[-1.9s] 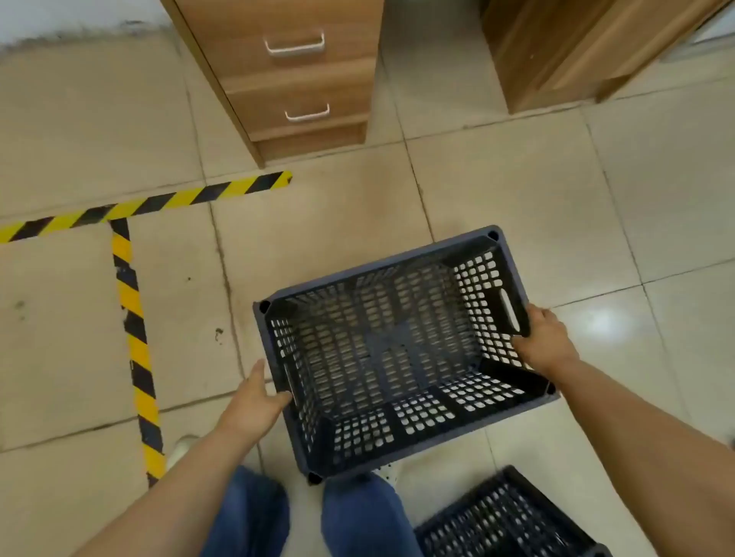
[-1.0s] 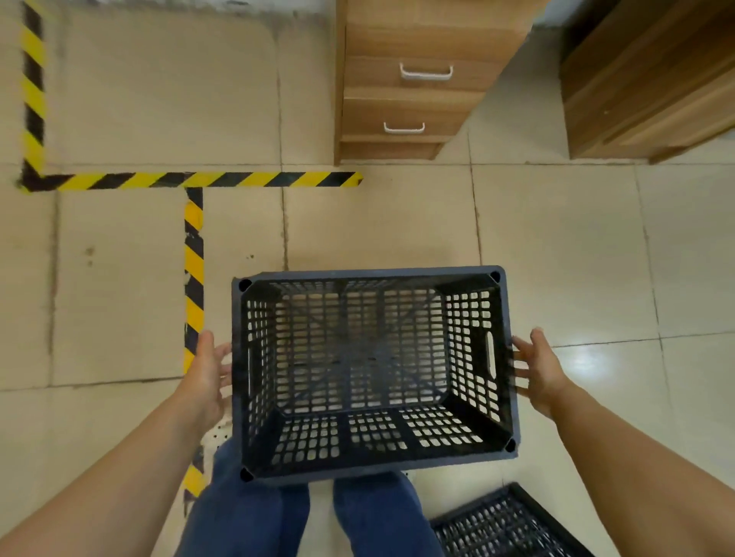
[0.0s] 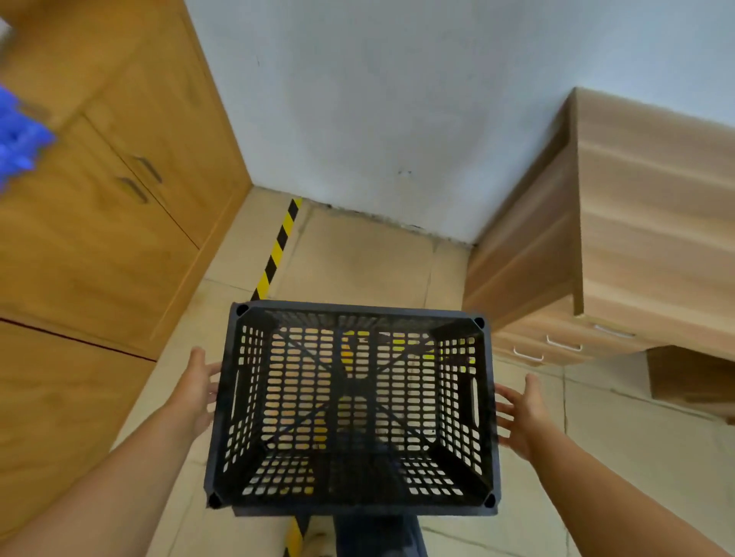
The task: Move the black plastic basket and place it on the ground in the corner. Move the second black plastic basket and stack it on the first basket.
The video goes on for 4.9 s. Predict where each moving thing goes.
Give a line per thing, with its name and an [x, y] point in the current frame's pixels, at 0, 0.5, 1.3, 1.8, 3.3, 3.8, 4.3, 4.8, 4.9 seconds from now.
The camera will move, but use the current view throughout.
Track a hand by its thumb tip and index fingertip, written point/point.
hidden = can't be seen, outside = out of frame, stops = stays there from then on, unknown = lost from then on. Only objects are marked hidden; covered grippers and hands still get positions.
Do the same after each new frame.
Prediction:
black plastic basket: [356, 404] [357, 287] [335, 213] [333, 215] [344, 214] stops
left hand: [201, 345]/[233, 363] [233, 221]/[253, 244] [247, 157]/[260, 183] [261, 170]/[272, 190] [343, 174]/[349, 186] [381, 124]/[387, 137] [367, 127]/[365, 147] [438, 239]/[427, 259] [454, 292]/[442, 313]
right hand: [525, 373]/[486, 388] [499, 264]/[466, 290] [448, 208]/[425, 229] [422, 215]/[405, 229] [417, 187]/[413, 192] [440, 159]/[433, 159] [459, 206]/[450, 216] [496, 439]/[486, 433] [500, 541]/[490, 536]

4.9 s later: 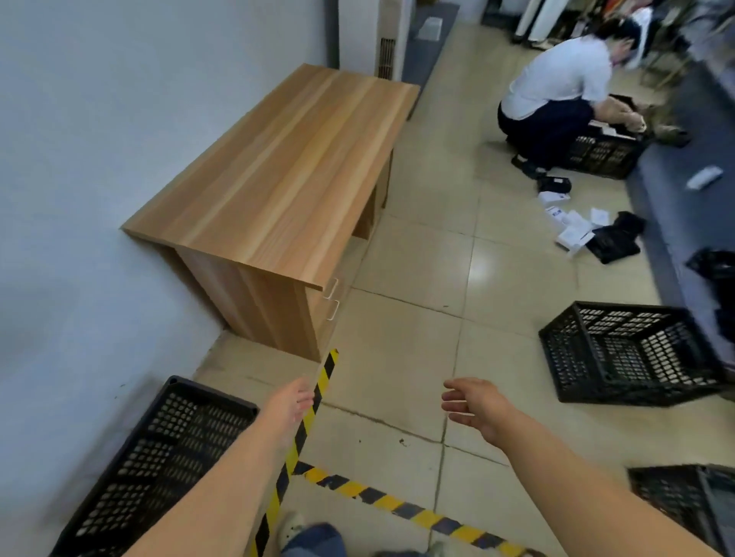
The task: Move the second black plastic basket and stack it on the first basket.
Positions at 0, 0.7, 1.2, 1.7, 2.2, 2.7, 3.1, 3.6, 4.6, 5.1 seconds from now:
black plastic basket: [632, 354] [632, 354] [632, 354] [632, 354] [632, 354] [632, 354] [632, 354] [631, 357] [632, 331] [627, 312]
left hand: [306, 381]/[316, 391] [540, 360]/[546, 371] [593, 290]/[602, 298] [630, 266]/[641, 272] [668, 276]/[680, 281] [633, 298]/[634, 305] [595, 316]/[586, 323] [585, 316]/[596, 326] [574, 284]/[582, 296] [576, 281]/[591, 289]
right hand: [447, 385]/[445, 390] [706, 437]/[696, 441] outside outside outside outside [708, 337]/[704, 340] [703, 329]/[704, 335] outside/[724, 301] [731, 238]/[716, 258]

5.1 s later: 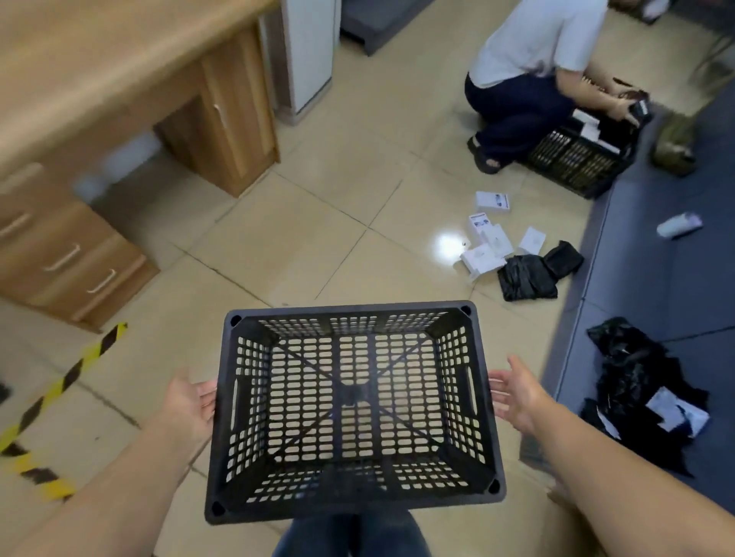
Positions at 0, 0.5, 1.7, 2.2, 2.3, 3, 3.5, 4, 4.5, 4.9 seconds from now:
black plastic basket: [354, 408] [281, 425] outside outside outside outside outside outside outside outside
left hand: [190, 368]/[235, 381] outside/[88, 489] outside outside outside unknown
right hand: [506, 355]/[480, 376] [391, 309]/[385, 343] outside outside outside outside outside outside outside outside

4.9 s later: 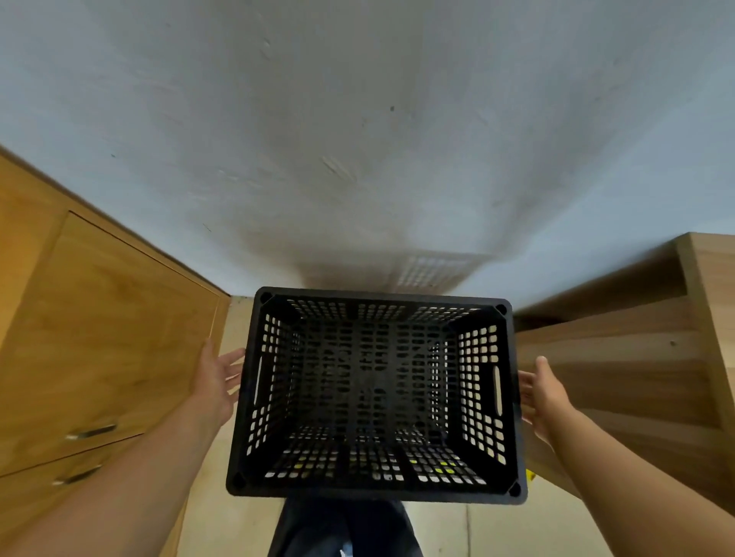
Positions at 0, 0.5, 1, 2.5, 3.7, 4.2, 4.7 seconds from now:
left hand: [210, 338]/[251, 350] [211, 377]/[244, 376] [211, 402]/[241, 404] [246, 420]/[237, 404] [295, 325]/[287, 278] [306, 331]/[296, 287] [446, 487]/[460, 431]
right hand: [537, 360]/[508, 377] [533, 407]/[509, 423] [529, 425]/[510, 441] [494, 453]/[521, 429] [455, 343]/[490, 307] [475, 384]/[510, 347] outside

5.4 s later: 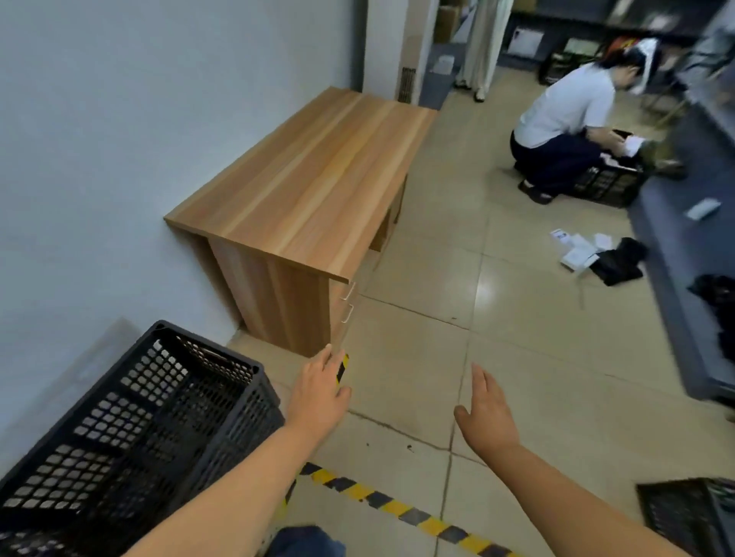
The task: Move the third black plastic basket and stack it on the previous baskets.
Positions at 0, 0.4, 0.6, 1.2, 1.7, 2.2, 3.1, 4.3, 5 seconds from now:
black plastic basket: [689, 517] [689, 517] [689, 517] [689, 517] [689, 517] [689, 517] [689, 517] [732, 478] [724, 470]
left hand: [346, 379]/[342, 342] [520, 432]/[519, 388] [585, 443]/[587, 401] [654, 384]/[660, 361] outside outside outside [660, 423]/[665, 423] [664, 417]/[670, 413]
right hand: [460, 404]/[477, 361] [697, 543]/[734, 506] outside outside outside outside outside outside outside

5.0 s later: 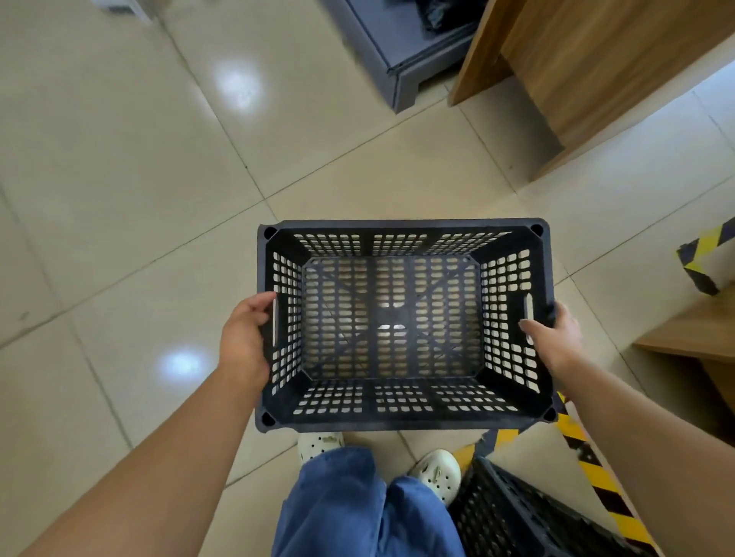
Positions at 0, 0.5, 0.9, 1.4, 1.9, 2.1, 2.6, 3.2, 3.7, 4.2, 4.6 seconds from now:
black plastic basket: [402, 324] [377, 332] [299, 329] [101, 370] outside outside outside hidden hidden hidden hidden
left hand: [266, 323]/[277, 296] [136, 294]/[172, 279] outside unknown
right hand: [518, 321]/[539, 303] [565, 269]/[538, 290] [596, 180]/[503, 249] unknown

